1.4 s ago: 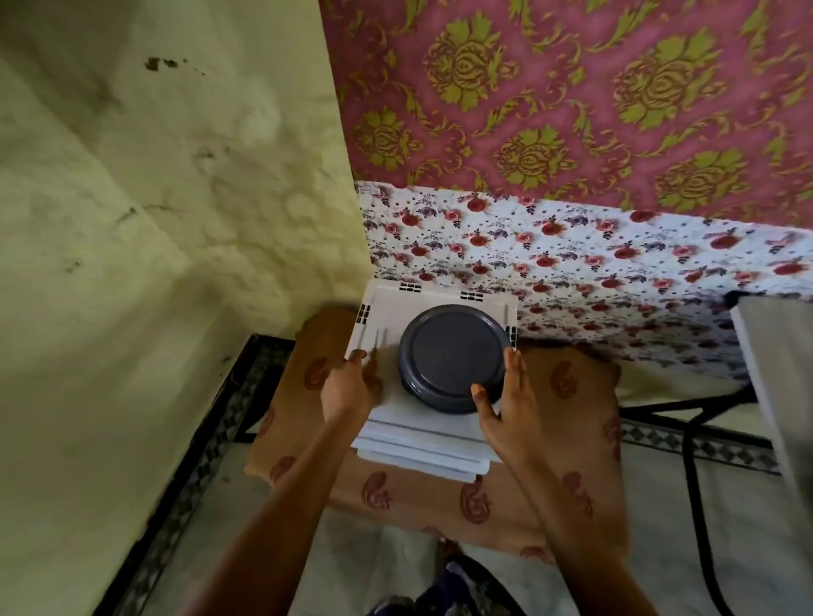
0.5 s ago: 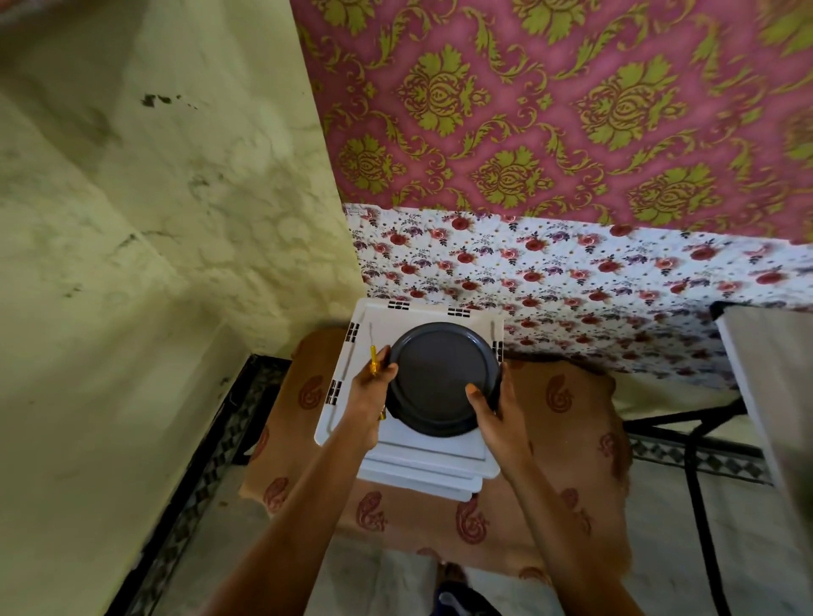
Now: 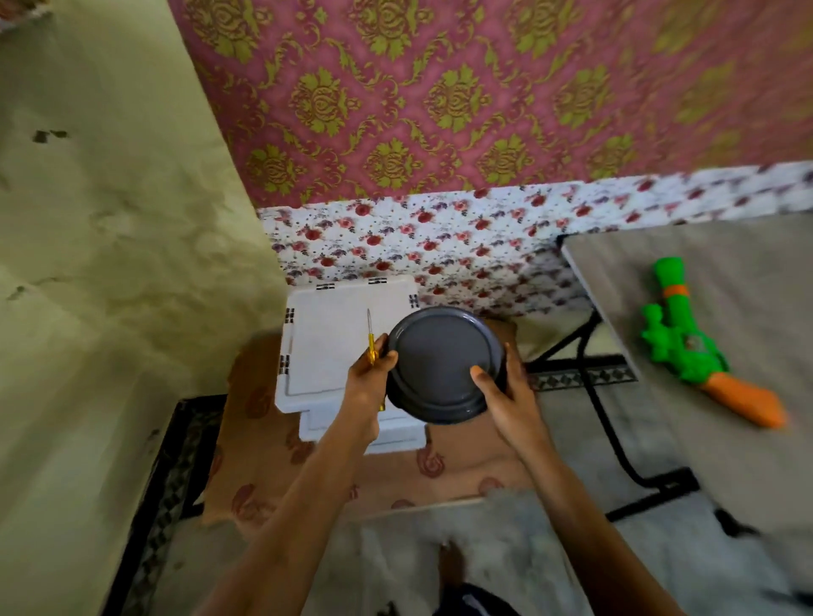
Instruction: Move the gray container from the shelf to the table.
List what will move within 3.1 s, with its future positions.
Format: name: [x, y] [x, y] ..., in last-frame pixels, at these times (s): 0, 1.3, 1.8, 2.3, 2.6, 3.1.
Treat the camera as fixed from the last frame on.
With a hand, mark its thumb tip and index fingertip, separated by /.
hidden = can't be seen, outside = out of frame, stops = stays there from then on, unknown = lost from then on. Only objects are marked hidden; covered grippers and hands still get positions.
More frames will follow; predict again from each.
small round gray lidded container: [443, 362] outside outside outside outside outside
yellow-handled screwdriver: [372, 349] [732, 340] [744, 293] [792, 246] [776, 224] [766, 215]
left hand: [395, 356]/[392, 346] [765, 353]/[740, 335] [768, 301]/[751, 291] outside/[800, 247] [797, 227]/[783, 225] [782, 216]/[771, 212]
right hand: [474, 363]/[502, 337] outside outside outside outside outside

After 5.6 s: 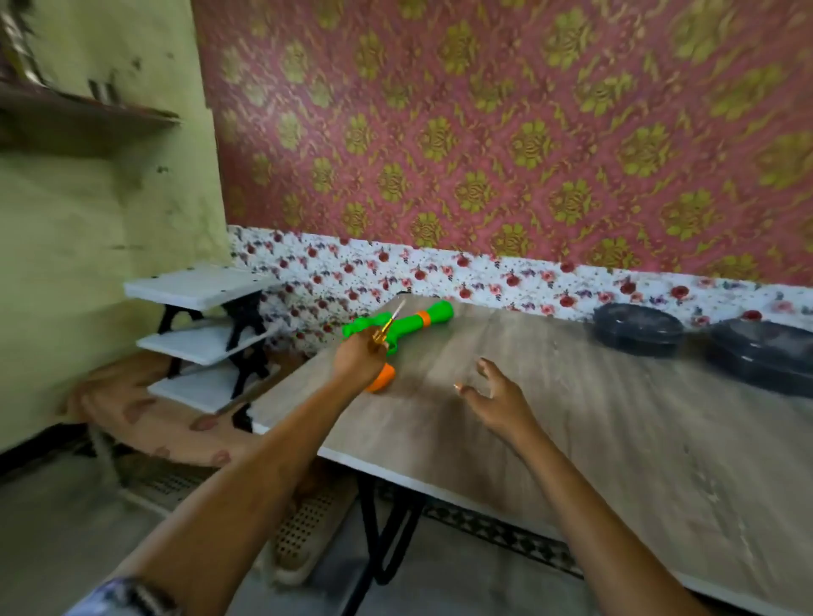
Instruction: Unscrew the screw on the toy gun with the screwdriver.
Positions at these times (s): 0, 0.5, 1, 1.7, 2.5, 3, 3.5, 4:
yellow-handled screwdriver: [382, 331] [381, 335] [461, 366] [518, 379] [544, 341] [534, 343] [520, 364] [522, 381]
green and orange toy gun: [394, 330] [387, 332] [467, 365] [570, 405] [599, 330] [593, 332] [624, 339] [625, 337]
left hand: [387, 343]/[382, 337] [377, 341]/[376, 339] [455, 376]/[457, 360] [524, 392]/[520, 401] [564, 342]/[570, 329] [555, 341]/[551, 329] [525, 383]/[524, 357] [530, 388]/[523, 370]
right hand: [455, 384]/[475, 356] [451, 380]/[467, 357] [526, 408]/[540, 381] [584, 432]/[602, 426] [574, 400]/[599, 348] [564, 408]/[559, 380] [571, 416]/[568, 385] [575, 414]/[570, 382]

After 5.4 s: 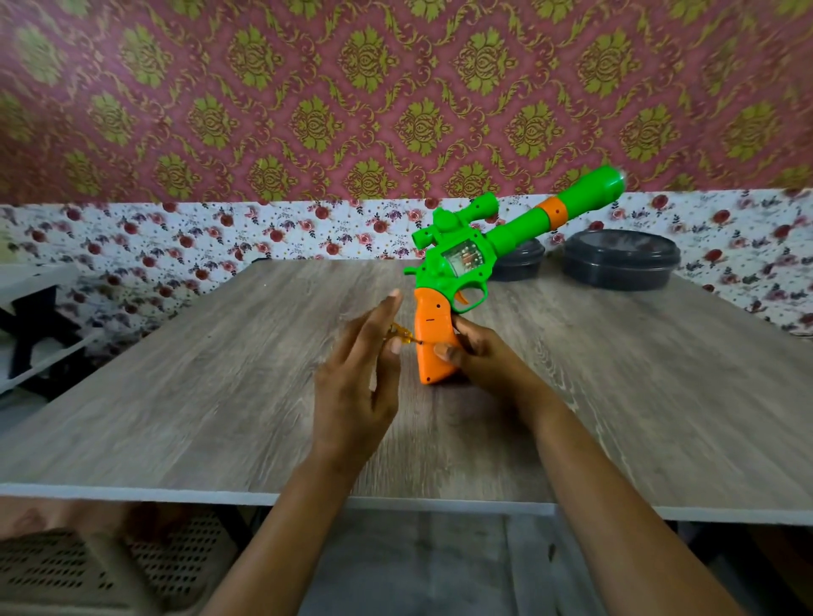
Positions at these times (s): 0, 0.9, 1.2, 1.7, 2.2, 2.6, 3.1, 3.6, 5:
yellow-handled screwdriver: [400, 334] [406, 341] [400, 346] [395, 339] [400, 350] [398, 350] [391, 347] [411, 349] [406, 341]
left hand: [394, 336]/[392, 287] [399, 344]/[402, 292] [408, 342]/[391, 330] [382, 335]/[391, 300] [414, 346]/[385, 350] [407, 344]/[401, 339] [405, 342]/[383, 336] [410, 348]/[418, 306] [412, 346]/[410, 312]

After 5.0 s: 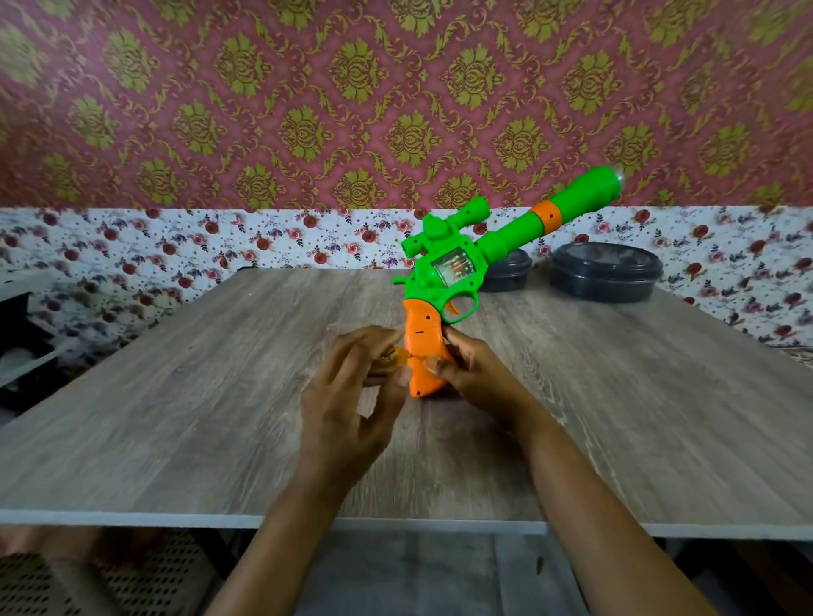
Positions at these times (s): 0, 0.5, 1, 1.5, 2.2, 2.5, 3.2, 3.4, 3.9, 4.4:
yellow-handled screwdriver: [395, 356] [382, 353] [383, 358] [387, 346] [385, 353] [394, 367] [382, 350] [383, 348] [379, 351] [381, 355]
left hand: [401, 360]/[399, 326] [394, 359]/[371, 331] [395, 356]/[370, 339] [376, 348]/[377, 306] [377, 364]/[394, 324] [391, 365]/[405, 340] [386, 351]/[384, 320] [376, 349]/[373, 305] [390, 352]/[380, 321] [393, 356]/[374, 338]

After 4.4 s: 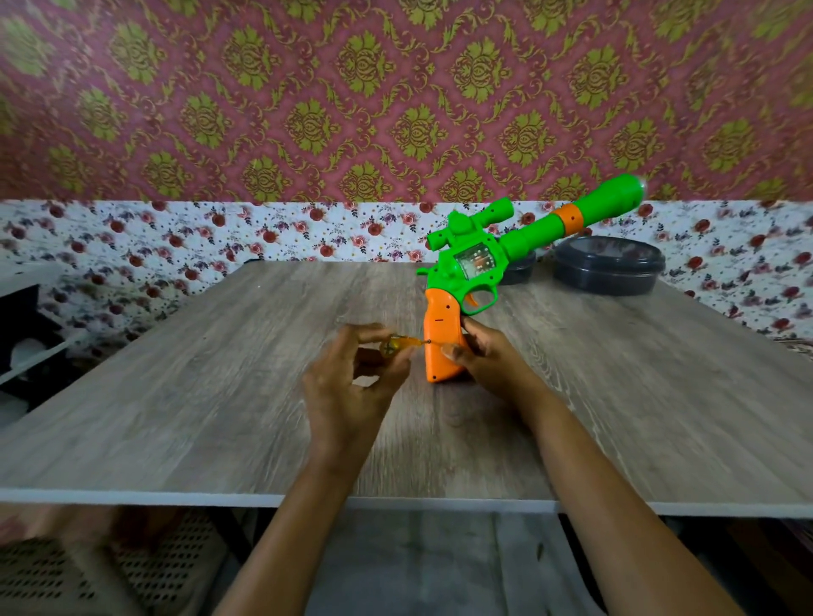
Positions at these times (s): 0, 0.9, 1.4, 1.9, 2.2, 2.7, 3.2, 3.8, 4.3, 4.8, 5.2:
left hand: [412, 344]/[393, 327] [411, 343]/[402, 312] [412, 344]/[395, 335] [399, 339]/[403, 317] [406, 341]/[398, 313] [396, 339]/[402, 317] [409, 344]/[387, 334] [407, 347]/[404, 312] [413, 348]/[396, 330] [414, 353]/[401, 341] [412, 347]/[410, 327]

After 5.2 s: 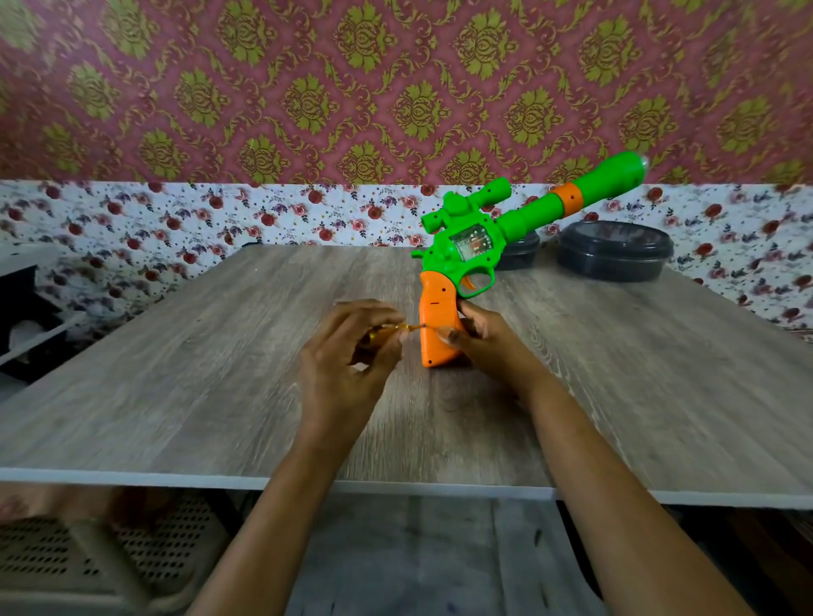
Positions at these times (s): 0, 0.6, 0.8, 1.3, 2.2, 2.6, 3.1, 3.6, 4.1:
yellow-handled screwdriver: [391, 329] [393, 327] [366, 314] [353, 325] [379, 338] [376, 335] [372, 301] [366, 289] [364, 296]
green and orange toy gun: [475, 241] [475, 241] [474, 239] [460, 218] [317, 243] [358, 215] [454, 208] [447, 224] [448, 228]
left hand: [404, 328]/[403, 307] [404, 328]/[384, 319] [371, 307]/[352, 305] [365, 288]/[365, 292] [394, 317]/[406, 299] [393, 319]/[403, 306] [370, 322]/[361, 315] [353, 290]/[353, 294] [354, 293]/[356, 304]
right hand: [438, 328]/[433, 300] [439, 330]/[433, 303] [439, 331]/[432, 301] [424, 316]/[422, 281] [416, 327]/[395, 274] [415, 313]/[413, 270] [434, 295]/[436, 273] [424, 300]/[427, 285] [424, 301]/[423, 285]

